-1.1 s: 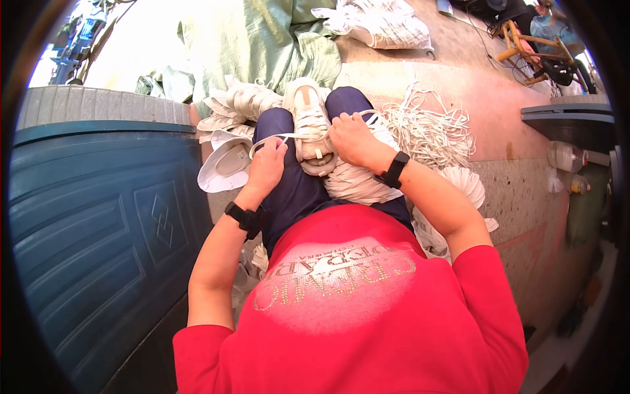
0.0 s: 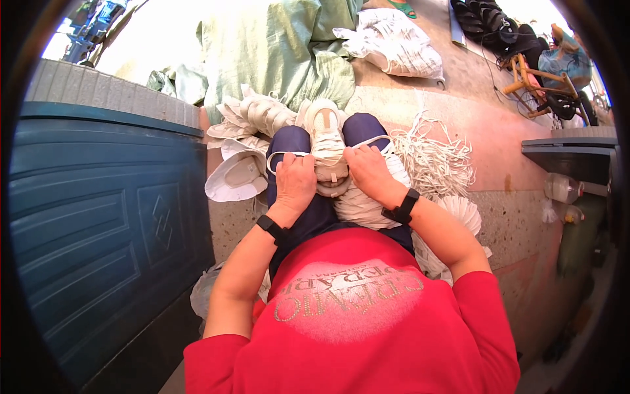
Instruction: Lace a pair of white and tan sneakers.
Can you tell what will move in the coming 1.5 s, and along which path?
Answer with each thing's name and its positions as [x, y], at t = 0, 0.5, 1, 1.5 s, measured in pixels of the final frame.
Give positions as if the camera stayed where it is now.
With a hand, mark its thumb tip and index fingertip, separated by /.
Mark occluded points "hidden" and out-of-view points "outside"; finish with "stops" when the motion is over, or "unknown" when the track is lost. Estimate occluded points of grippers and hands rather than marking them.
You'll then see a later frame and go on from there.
left hand: [313, 171]/[312, 168] [319, 170]/[319, 167] [235, 163]/[219, 150] [212, 184]/[216, 188]
right hand: [353, 166]/[350, 163] [345, 160]/[346, 161] [387, 132]/[392, 122] [368, 188]/[372, 186]

